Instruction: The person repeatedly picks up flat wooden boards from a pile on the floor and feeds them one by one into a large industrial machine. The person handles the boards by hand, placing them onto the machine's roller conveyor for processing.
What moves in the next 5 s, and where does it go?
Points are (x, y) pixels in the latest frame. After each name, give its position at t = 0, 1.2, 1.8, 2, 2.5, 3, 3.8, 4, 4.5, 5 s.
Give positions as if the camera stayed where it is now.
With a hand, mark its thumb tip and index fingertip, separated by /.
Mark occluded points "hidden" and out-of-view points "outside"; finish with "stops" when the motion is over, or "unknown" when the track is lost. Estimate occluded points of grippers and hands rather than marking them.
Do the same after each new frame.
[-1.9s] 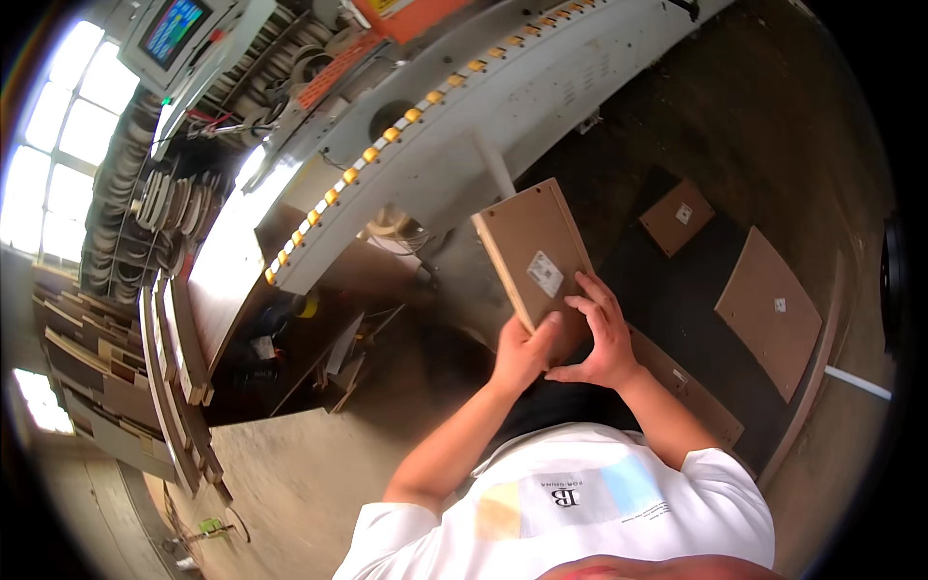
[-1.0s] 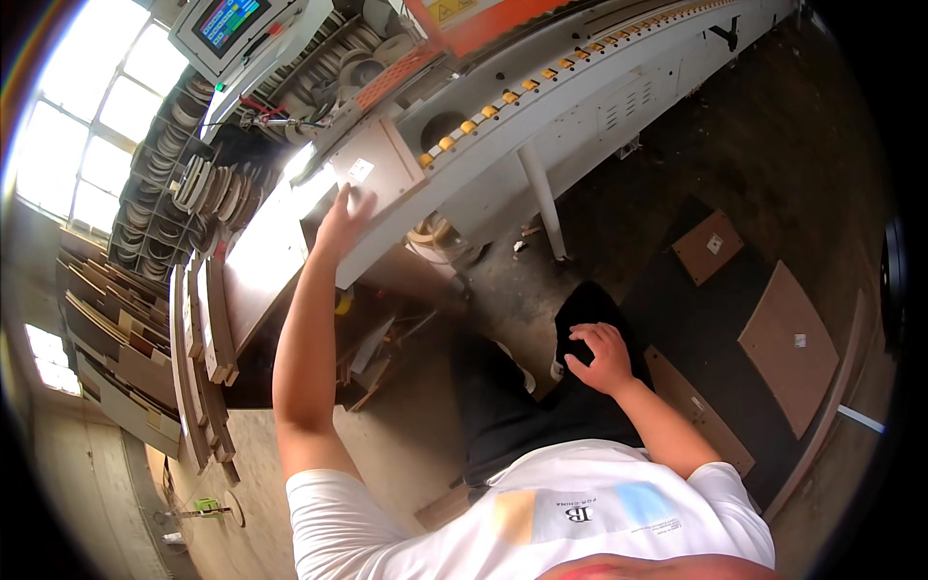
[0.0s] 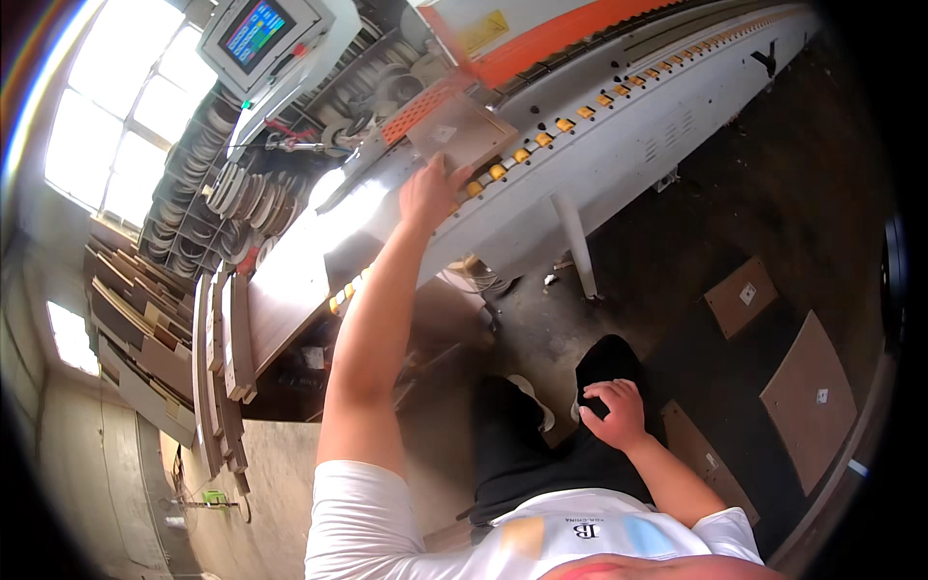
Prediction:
small wooden board with label: (461, 135) (596, 61) (596, 61) (596, 61) (596, 61) (596, 61) hidden hidden hidden hidden
small wooden board with label: (741, 297) (743, 291) (698, 324) (696, 323) (716, 310) (616, 296) (379, 221) (388, 215) (410, 177) (463, 132)
left hand: (470, 168)/(443, 167) (503, 149)/(493, 161) (510, 149)/(499, 161) (510, 159)/(495, 171) (522, 167)/(512, 154) (593, 393)/(590, 365) (369, 260)/(376, 262) (388, 270)/(353, 244) (408, 224)/(393, 209) (457, 172)/(444, 157)
right hand: (587, 410)/(593, 399) (717, 308)/(740, 300) (669, 357)/(707, 340) (668, 358)/(707, 342) (695, 343)/(718, 329) (614, 374)/(634, 334) (592, 393)/(597, 378) stops

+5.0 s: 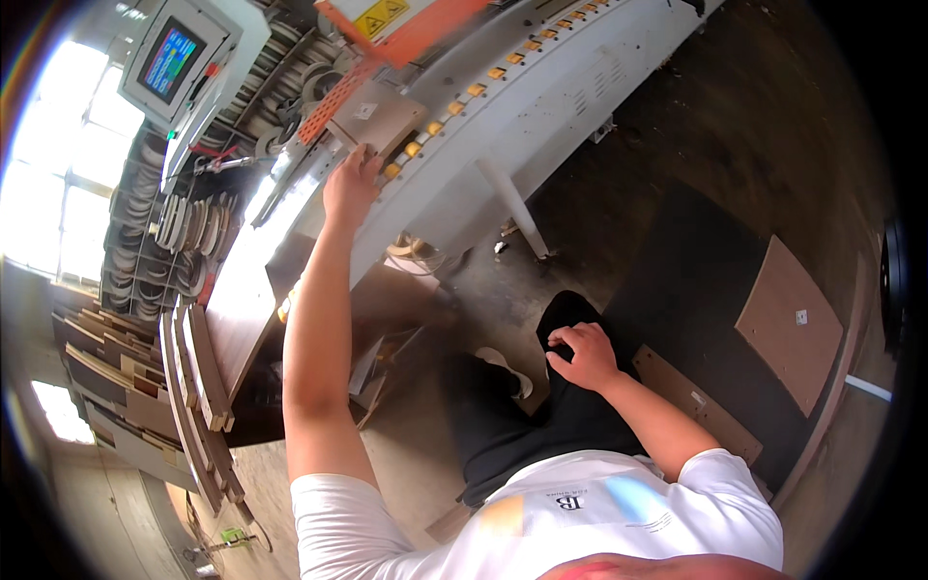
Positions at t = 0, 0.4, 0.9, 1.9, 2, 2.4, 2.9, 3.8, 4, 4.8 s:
small wooden board with label: (377, 119) (415, 84) (517, 7) (517, 7) (517, 7) hidden hidden hidden hidden hidden
medium wooden board with drilled holes: (792, 322) (792, 322) (793, 321) (675, 287) (670, 287) (664, 277) (691, 268) (524, 281) (421, 275) (296, 267)
left hand: (376, 160)/(362, 148) (405, 115)/(395, 104) (602, 350)/(614, 327) (596, 278)/(584, 271) (591, 275)/(579, 270) (572, 266)/(575, 268) (595, 263)/(593, 265) (440, 417)/(429, 384) (368, 402)/(365, 377) (328, 324)/(313, 308)
right hand: (552, 356)/(555, 343) (562, 343)/(563, 330) (729, 324)/(750, 318) (605, 328)/(609, 312) (606, 334)/(610, 319) (638, 356)/(637, 353) (723, 336)/(707, 330) (664, 332)/(644, 306) (579, 289)/(559, 267) (558, 357)/(557, 343)

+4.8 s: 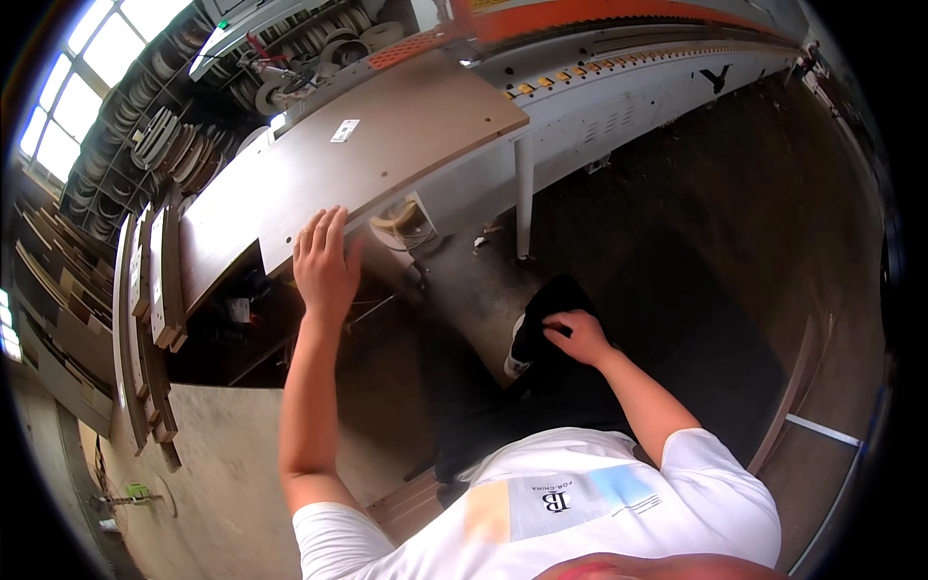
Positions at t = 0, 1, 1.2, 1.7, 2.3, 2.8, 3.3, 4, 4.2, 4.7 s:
medium wooden board with drilled holes: (380, 145) (542, 111) outside stops
left hand: (352, 234)/(344, 211) (466, 147)/(475, 128) (492, 228)/(510, 212) (438, 354)/(444, 343) (464, 351)/(467, 340) (471, 346)/(477, 335) (448, 352)/(455, 341) (398, 330)/(403, 329) (389, 320)/(394, 322) (405, 339)/(407, 340)
right hand: (548, 330)/(548, 318) (645, 410)/(651, 406) (637, 405)/(650, 397) (621, 393)/(636, 380) (603, 373)/(606, 379) (607, 391)/(615, 393) (610, 392)/(620, 391) (450, 476)/(436, 469) (415, 495)/(405, 484) (388, 509)/(383, 496)

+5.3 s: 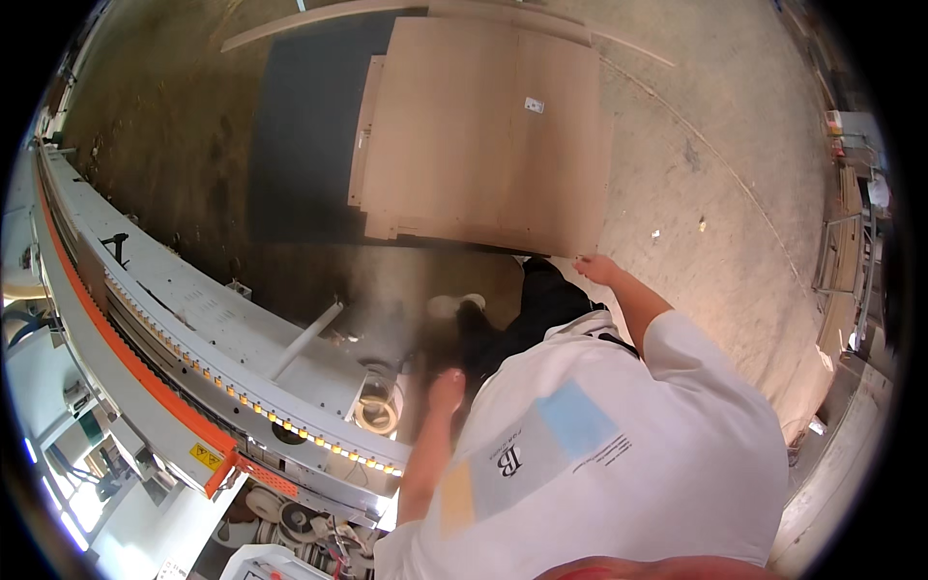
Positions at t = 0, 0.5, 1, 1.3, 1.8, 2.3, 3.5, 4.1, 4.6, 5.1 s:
large wooden board with groove: (483, 133) (483, 137) (476, 147) (471, 155) (482, 193) (461, 247) (396, 423) (379, 431) (332, 384) (127, 323)
left hand: (462, 374)/(461, 372) (515, 384)/(512, 385) (497, 272)/(504, 279) (454, 276)/(464, 288) (452, 349)/(467, 355) (436, 409)/(450, 406) (477, 469)/(455, 476) (447, 480)/(428, 485) (395, 471)/(381, 472) (535, 370)/(530, 364)
right hand: (572, 264)/(579, 268) (582, 197)/(596, 197) (554, 244)/(559, 245) (535, 246)/(536, 245) (608, 142)/(620, 146) (609, 151)/(608, 163) (536, 324)/(539, 306) (517, 350)/(518, 333) (451, 332)/(463, 310) (563, 263)/(572, 263)

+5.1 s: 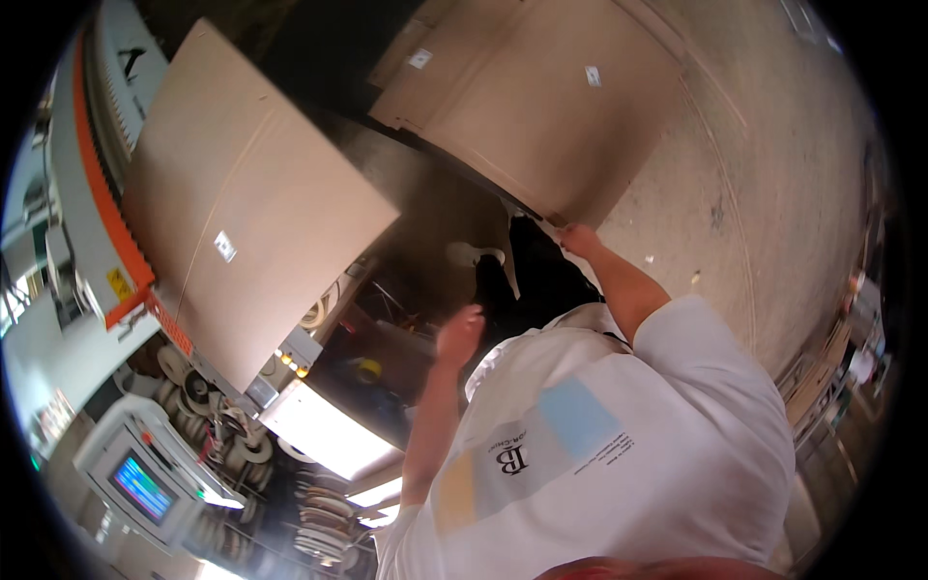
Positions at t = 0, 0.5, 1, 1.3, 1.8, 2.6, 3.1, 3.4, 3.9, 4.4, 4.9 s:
large rectangular wooden board with label: (551, 94) (551, 106) (545, 108) (553, 109) (567, 98) (498, 208) (452, 233) (378, 243) (314, 265) (285, 266) (245, 219)
left hand: (477, 318)/(474, 310) (467, 341)/(464, 339) (497, 313)/(495, 311) (486, 329)/(486, 329) (526, 308)/(529, 306) (450, 313)/(455, 306) (406, 339)/(411, 330) (368, 385)/(369, 369) (366, 362)/(372, 357) (348, 340)/(360, 332) (303, 294)/(311, 284)
right hand: (552, 229)/(560, 235) (590, 188)/(601, 197) (583, 188)/(596, 196) (586, 185)/(602, 195) (592, 199)/(589, 210) (622, 150)/(638, 141) (629, 163)/(629, 164) (599, 159)/(591, 165) (478, 196)/(484, 199) (419, 215)/(431, 198) (377, 163)/(381, 155)

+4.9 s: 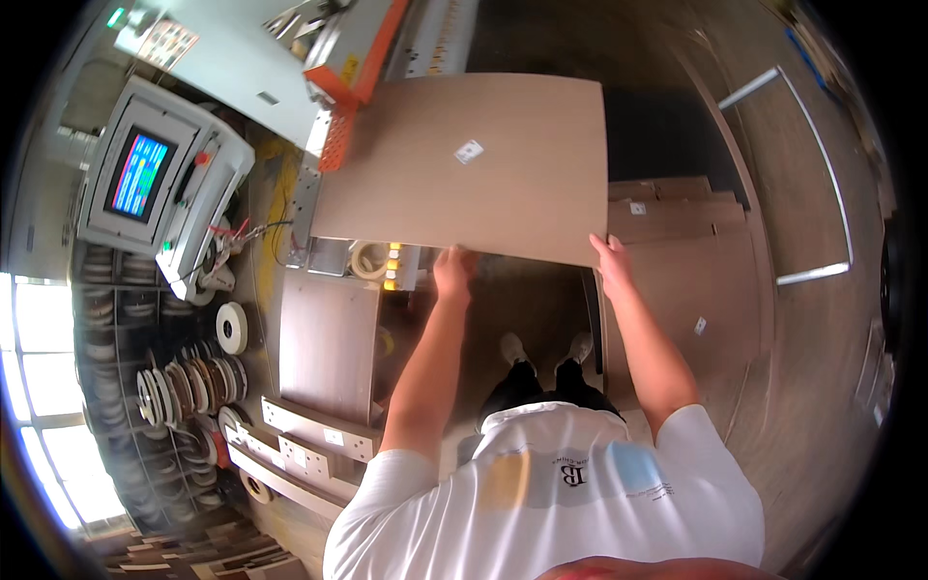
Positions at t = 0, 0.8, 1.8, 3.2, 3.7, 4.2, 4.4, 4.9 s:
large rectangular wooden board with label: (467, 162) (483, 103) hidden hidden hidden hidden hidden hidden
large rectangular wooden board with label: (682, 304) (682, 304) (683, 289) (646, 318) (550, 253) (465, 240) (462, 230) (485, 172)
left hand: (457, 246)/(468, 248) (538, 372)/(538, 374) (593, 358)/(586, 370) (463, 347)/(470, 354) (390, 347)/(402, 350) (455, 329)/(469, 330) (456, 315)/(468, 317) (452, 258)/(464, 261)
right hand: (594, 237)/(593, 236) (622, 413)/(619, 420) (612, 383)/(606, 386) (716, 392)/(711, 408) (685, 319)/(674, 329) (594, 315)/(602, 313) (594, 298)/(602, 298) (600, 255)/(599, 253)

